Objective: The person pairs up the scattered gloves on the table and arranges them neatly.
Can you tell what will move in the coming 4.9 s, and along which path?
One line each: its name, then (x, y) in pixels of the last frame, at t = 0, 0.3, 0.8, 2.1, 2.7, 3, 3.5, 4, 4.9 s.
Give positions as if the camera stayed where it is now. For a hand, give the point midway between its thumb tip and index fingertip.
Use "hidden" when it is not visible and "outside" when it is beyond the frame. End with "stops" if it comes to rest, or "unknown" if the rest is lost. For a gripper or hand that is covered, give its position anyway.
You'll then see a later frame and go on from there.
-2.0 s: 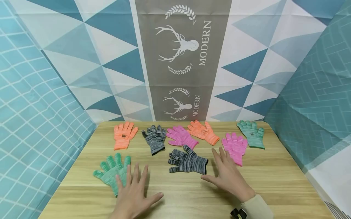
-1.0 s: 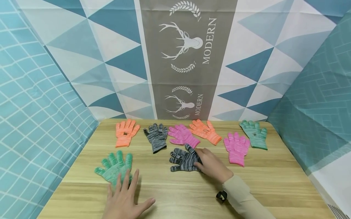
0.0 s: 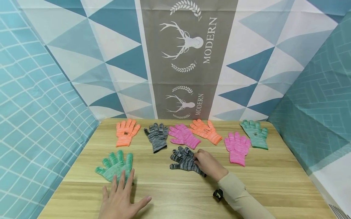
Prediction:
gray and black striped knit glove: (187, 161) (187, 161) (190, 161) (227, 157) (229, 156) (228, 156) (228, 157) (225, 157) (237, 157)
gray and black striped knit glove: (157, 137) (157, 137) (157, 137) (157, 137) (160, 136) (161, 136) (159, 140) (159, 144) (180, 167)
left hand: (137, 183) (139, 180) (144, 168) (157, 139) (158, 135) (157, 137) (154, 145) (153, 144) (172, 167)
right hand: (191, 163) (192, 164) (197, 164) (235, 163) (237, 162) (236, 162) (236, 164) (234, 164) (246, 164)

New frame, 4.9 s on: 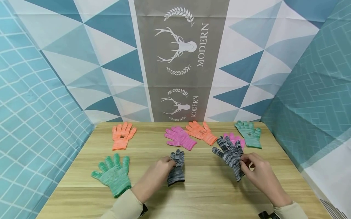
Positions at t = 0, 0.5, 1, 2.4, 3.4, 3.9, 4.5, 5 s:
gray and black striped knit glove: (231, 156) (229, 155) (223, 154) (194, 170) (188, 181) stops
gray and black striped knit glove: (177, 168) (185, 178) (190, 182) (184, 187) stops
left hand: (169, 168) (179, 181) (187, 187) (170, 191) (170, 191) (171, 195) (176, 202) (177, 204)
right hand: (240, 163) (238, 162) (231, 162) (197, 175) (188, 185) (187, 186) (194, 192) (192, 203)

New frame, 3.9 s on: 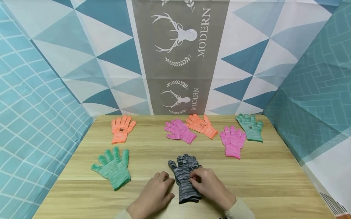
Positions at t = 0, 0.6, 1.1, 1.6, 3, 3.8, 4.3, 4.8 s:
gray and black striped knit glove: (183, 183) (183, 183) (183, 183) (185, 181) (186, 178) (188, 177) stops
left hand: (171, 190) (175, 197) (177, 199) (179, 204) (191, 202) (192, 202) stops
right hand: (187, 181) (194, 186) (191, 198) (190, 202) (199, 167) (203, 169) (202, 169) (195, 161)

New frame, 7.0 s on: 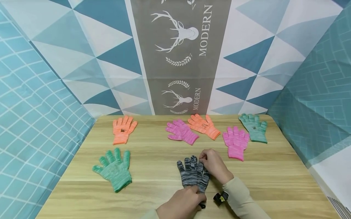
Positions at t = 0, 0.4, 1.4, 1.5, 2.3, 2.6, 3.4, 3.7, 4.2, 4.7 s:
gray and black striped knit glove: (192, 179) (193, 179) (193, 180) (193, 180) (194, 180) (195, 180) (198, 180) stops
left hand: (200, 209) (200, 210) (200, 210) (200, 210) (202, 214) (204, 216) (199, 202) (192, 186) stops
right hand: (197, 162) (199, 161) (194, 159) (192, 158) (189, 160) (192, 158) (198, 158) (201, 161) (202, 163) (205, 162)

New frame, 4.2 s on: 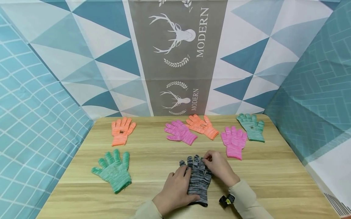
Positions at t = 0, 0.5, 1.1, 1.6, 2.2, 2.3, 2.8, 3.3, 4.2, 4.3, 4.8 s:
gray and black striped knit glove: (199, 178) (198, 178) (197, 179) (195, 179) (195, 180) (194, 180) (194, 180) (193, 179) (189, 177) (186, 175) (178, 171)
gray and black striped knit glove: (198, 181) (197, 181) (197, 182) (195, 182) (195, 183) (194, 183) (194, 183) (193, 182) (189, 180) (186, 178) (178, 175)
left hand: (192, 184) (191, 185) (191, 185) (190, 184) (190, 186) (190, 186) (188, 188) (189, 183) (183, 180) (181, 180) (173, 176)
right hand: (201, 162) (204, 162) (202, 161) (199, 176) (198, 185) (197, 187) (195, 196) (193, 191) (187, 185) (186, 184) (177, 180)

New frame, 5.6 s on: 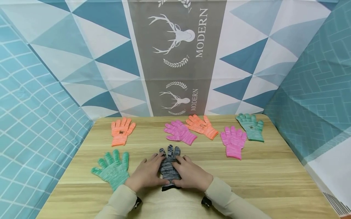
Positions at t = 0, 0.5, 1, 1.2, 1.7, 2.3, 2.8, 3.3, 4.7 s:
gray and black striped knit glove: (169, 167) (166, 164) (161, 160) (159, 159) (153, 155) (151, 152) (149, 147) (147, 143) (149, 131)
gray and black striped knit glove: (169, 170) (166, 167) (161, 163) (159, 162) (153, 158) (151, 155) (149, 150) (147, 146) (148, 134)
left hand: (164, 170) (160, 167) (156, 163) (153, 162) (147, 157) (145, 154) (143, 150) (142, 145) (142, 135)
right hand: (168, 175) (164, 171) (160, 168) (157, 166) (152, 162) (149, 159) (147, 154) (145, 149) (145, 136)

